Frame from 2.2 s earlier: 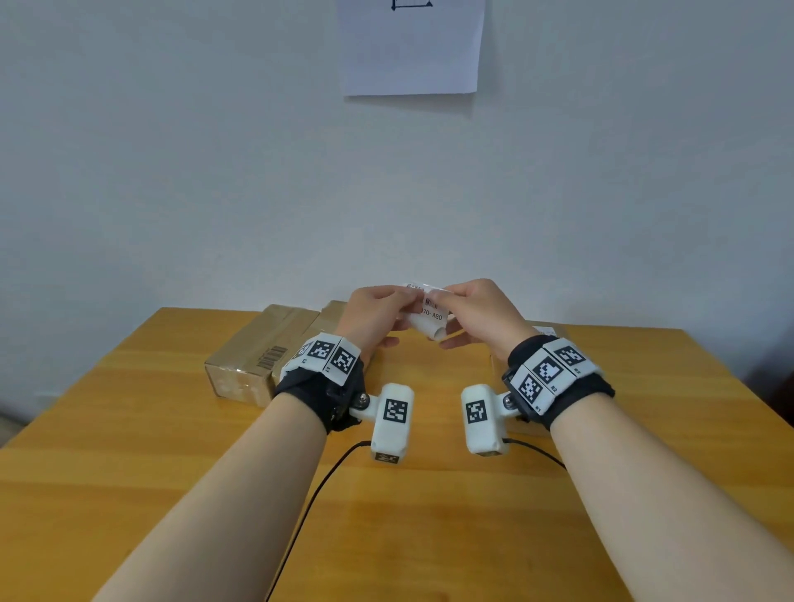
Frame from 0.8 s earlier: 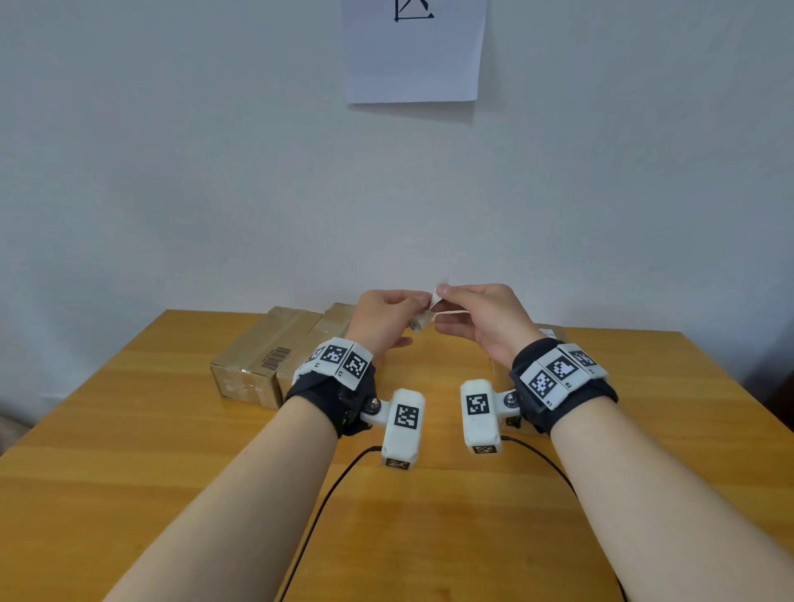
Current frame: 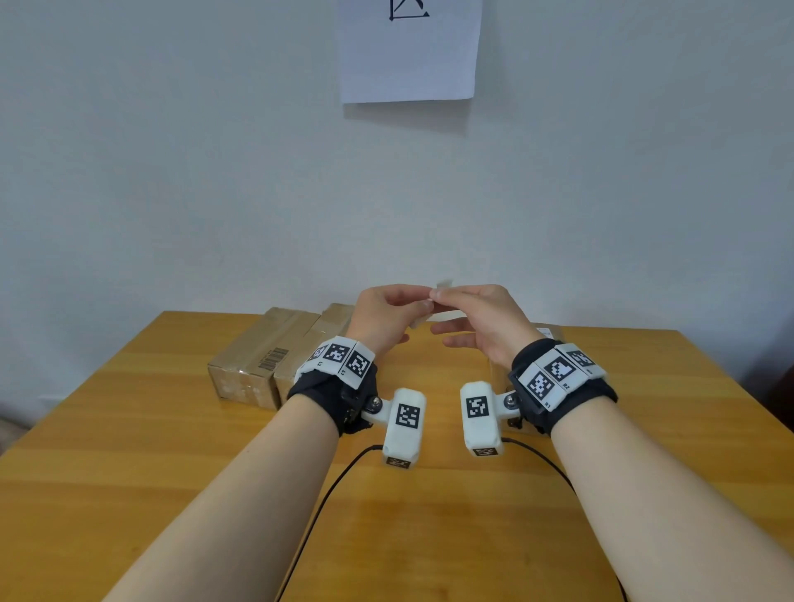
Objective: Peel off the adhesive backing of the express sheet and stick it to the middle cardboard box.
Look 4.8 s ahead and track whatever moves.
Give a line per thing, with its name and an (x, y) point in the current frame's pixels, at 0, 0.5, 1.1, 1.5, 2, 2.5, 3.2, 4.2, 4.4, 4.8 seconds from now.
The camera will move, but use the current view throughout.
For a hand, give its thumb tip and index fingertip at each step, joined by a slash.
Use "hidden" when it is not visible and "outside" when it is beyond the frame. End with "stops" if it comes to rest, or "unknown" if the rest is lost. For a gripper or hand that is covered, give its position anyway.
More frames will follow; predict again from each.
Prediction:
white printed express label: (432, 310) (431, 306) (429, 306) (429, 307) (425, 306) (416, 305) (414, 297) (434, 299) (445, 308) (467, 316)
white label backing paper: hidden hidden hidden hidden hidden (440, 282) (465, 286) (516, 293) (561, 323) (644, 377)
left hand: (430, 298)/(432, 290) (428, 293)/(428, 287) (427, 292)/(426, 285) (428, 293)/(426, 285) (425, 282)/(428, 290) (391, 281)/(403, 290) (376, 282)/(391, 287) (392, 294)/(405, 296) (405, 299)/(418, 303) (429, 308)/(444, 311)
right hand: (432, 292)/(429, 297) (437, 285)/(428, 291) (438, 282)/(430, 289) (437, 281)/(430, 292) (436, 287)/(429, 295) (459, 285)/(447, 289) (490, 282)/(481, 281) (539, 310)/(534, 300) (576, 333)/(566, 323) (638, 367)/(620, 378)

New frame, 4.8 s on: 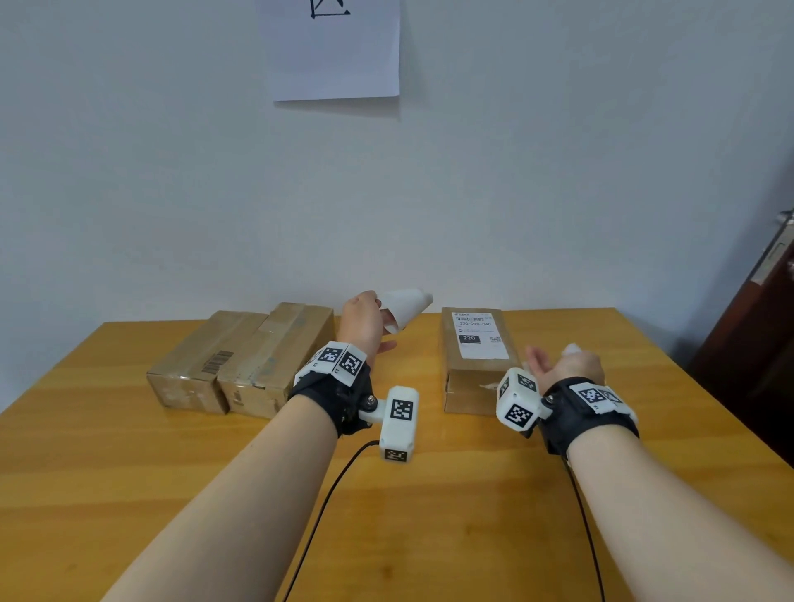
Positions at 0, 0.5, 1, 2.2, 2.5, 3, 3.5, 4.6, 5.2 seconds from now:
white printed express label: (404, 305) (366, 303) (326, 306) (315, 313) (336, 329) (363, 343) (365, 339) (357, 344) (353, 342)
white label backing paper: (571, 351) (550, 369) (526, 389) stops
taped brown cardboard box: (277, 354) (277, 354) (277, 354) (283, 358) (315, 367) (358, 383) stops
left hand: (368, 300)/(382, 302) (331, 286)/(353, 301) (319, 274)/(337, 290) (266, 327)/(269, 339) (294, 355)/(293, 349) (332, 380)/(327, 359) (349, 338)/(351, 328) (334, 314)/(343, 319) (329, 307)/(337, 312)
right hand: (568, 343)/(556, 355) (410, 279)/(406, 288) (318, 304)/(333, 300) (317, 329)/(325, 327) (351, 337)/(345, 336) (377, 350)/(388, 349) (377, 346)/(386, 344) (372, 365)/(381, 353) (367, 373)/(384, 373)

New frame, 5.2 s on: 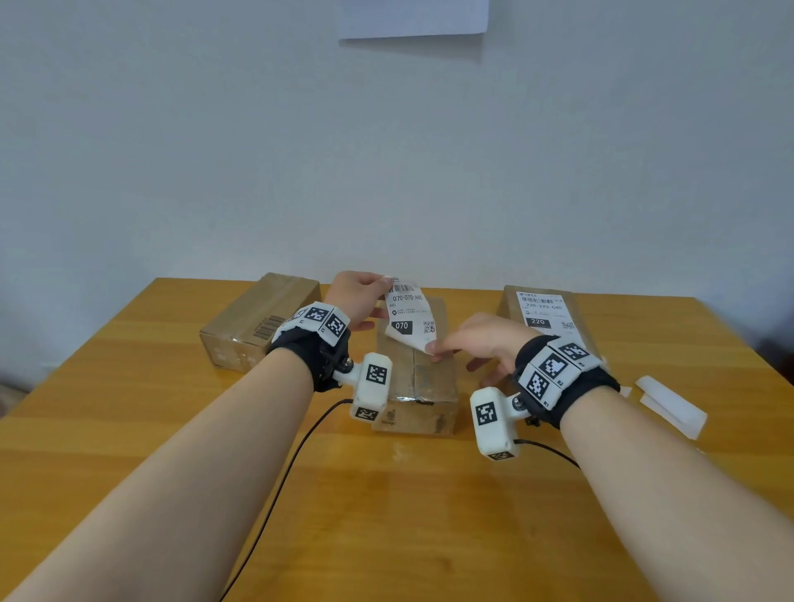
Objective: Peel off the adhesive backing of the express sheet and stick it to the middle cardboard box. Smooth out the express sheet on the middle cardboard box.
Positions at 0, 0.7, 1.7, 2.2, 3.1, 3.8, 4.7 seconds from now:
white printed express label: (411, 317) (413, 324) (416, 330) (415, 332) (414, 335) (416, 303) (420, 293)
taped brown cardboard box: (417, 365) (417, 365) (417, 365) (417, 365) (414, 366) (415, 297) (419, 284)
left hand: (387, 277)/(395, 283) (400, 298)/(393, 301) (402, 307)/(396, 308) (402, 312)/(395, 310) (412, 349)/(392, 355) (411, 293)/(373, 272) (412, 285)/(376, 263)
right hand: (427, 352)/(442, 353) (429, 365)/(451, 353) (428, 363)/(447, 352) (425, 366)/(444, 360) (419, 357)/(434, 351) (420, 293)/(452, 274) (424, 282)/(451, 267)

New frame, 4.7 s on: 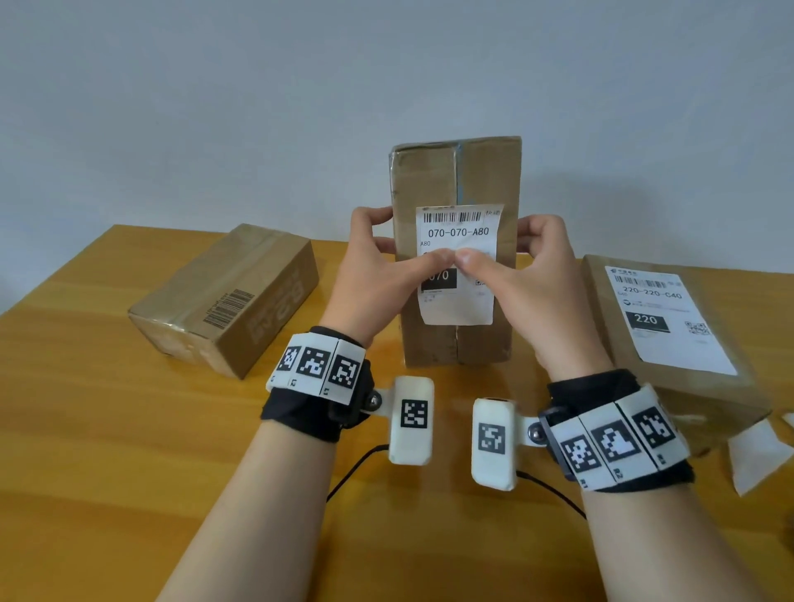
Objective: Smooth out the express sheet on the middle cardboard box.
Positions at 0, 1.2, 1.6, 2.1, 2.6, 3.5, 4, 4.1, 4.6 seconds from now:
white printed express label: (457, 264) (534, 246) (532, 257) (514, 251) (550, 267) (529, 244) (512, 244) (514, 244) (525, 262)
taped brown cardboard box: (455, 251) (515, 217) (516, 229) (492, 230) (538, 235) (505, 215) (509, 223) (513, 225) (520, 225)
left hand: (445, 252)/(391, 214) (530, 249)/(445, 193) (523, 256)/(446, 187) (501, 252)/(424, 192) (563, 272)/(467, 201) (514, 245)/(435, 175) (529, 242)/(449, 157) (526, 246)/(450, 160) (513, 260)/(453, 160)
right hand: (464, 248)/(509, 225) (566, 160)/(611, 181) (635, 162)/(594, 205) (611, 168)/(584, 167) (640, 158)/(608, 186) (763, 147)/(705, 199) (569, 130)/(501, 276) (594, 121)/(508, 274) (665, 128)/(522, 243)

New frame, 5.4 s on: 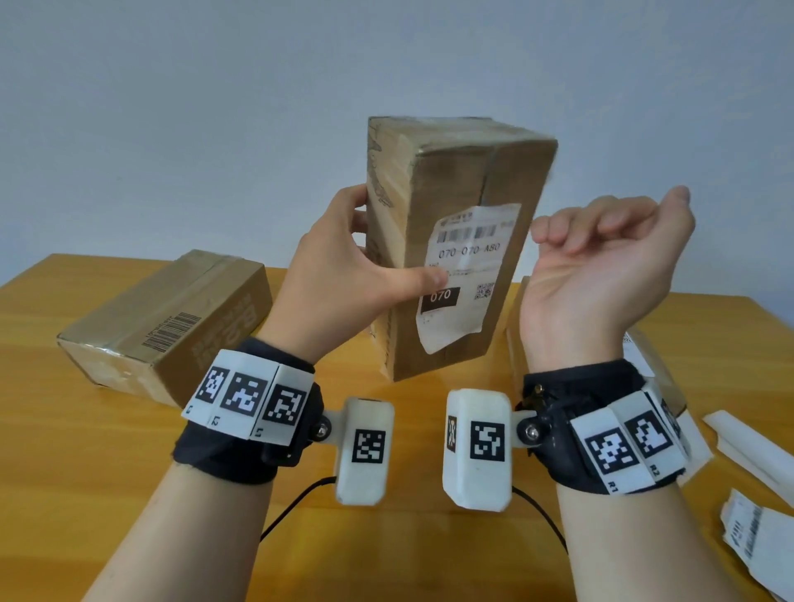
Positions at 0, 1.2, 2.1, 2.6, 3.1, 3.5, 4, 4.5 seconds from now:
white printed express label: (465, 273) (406, 240) (377, 258) (343, 271) (326, 279) (313, 292) (317, 303) (398, 236)
taped brown cardboard box: (452, 242) (401, 224) (383, 248) (362, 247) (344, 250) (332, 259) (334, 266) (405, 220)
left hand: (453, 270)/(391, 190) (405, 218)/(333, 184) (340, 159)/(372, 215) (262, 146)/(304, 173) (231, 162)/(296, 211) (196, 164)/(232, 219) (172, 170)/(224, 217) (370, 191)/(350, 210)
right hand: (670, 190)/(607, 228) (420, 216)/(456, 215) (380, 262)/(435, 199) (350, 292)/(411, 213) (332, 307)/(389, 225) (324, 320)/(377, 235) (338, 320)/(383, 220) (425, 238)/(454, 168)

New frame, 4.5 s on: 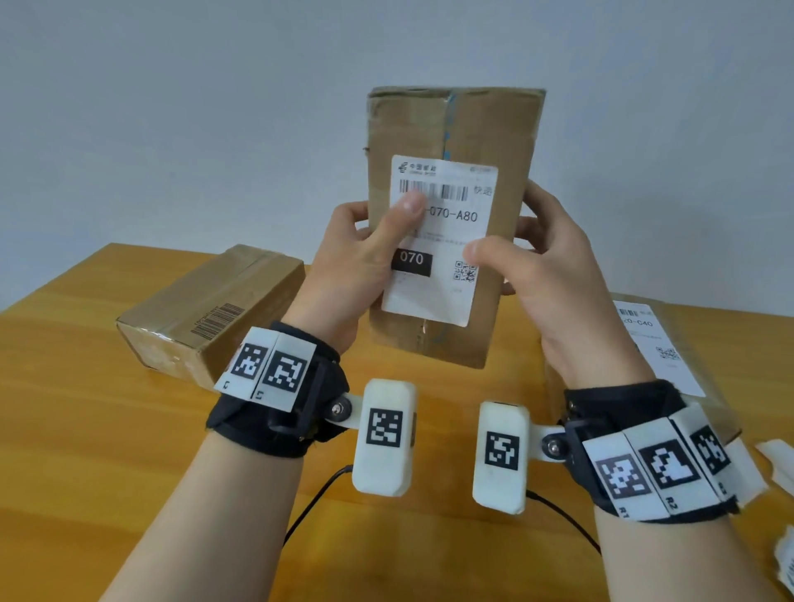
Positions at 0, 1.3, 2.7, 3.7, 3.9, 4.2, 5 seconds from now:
white printed express label: (440, 240) (538, 323) (499, 234) (555, 242) (546, 243) (541, 241) (503, 208)
taped brown cardboard box: (448, 223) (542, 244) (474, 200) (518, 202) (511, 204) (502, 200) (467, 186)
left hand: (416, 193)/(392, 212) (520, 343)/(481, 234) (469, 282)/(423, 196) (520, 248)/(427, 189) (506, 247)/(425, 188) (480, 237)/(416, 180) (440, 214)/(371, 155)
right hand: (468, 242)/(501, 172) (697, 183)/(602, 182) (615, 175)/(563, 194) (644, 178)/(608, 202) (647, 188)/(615, 207) (685, 193)/(656, 213) (615, 190)/(600, 206)

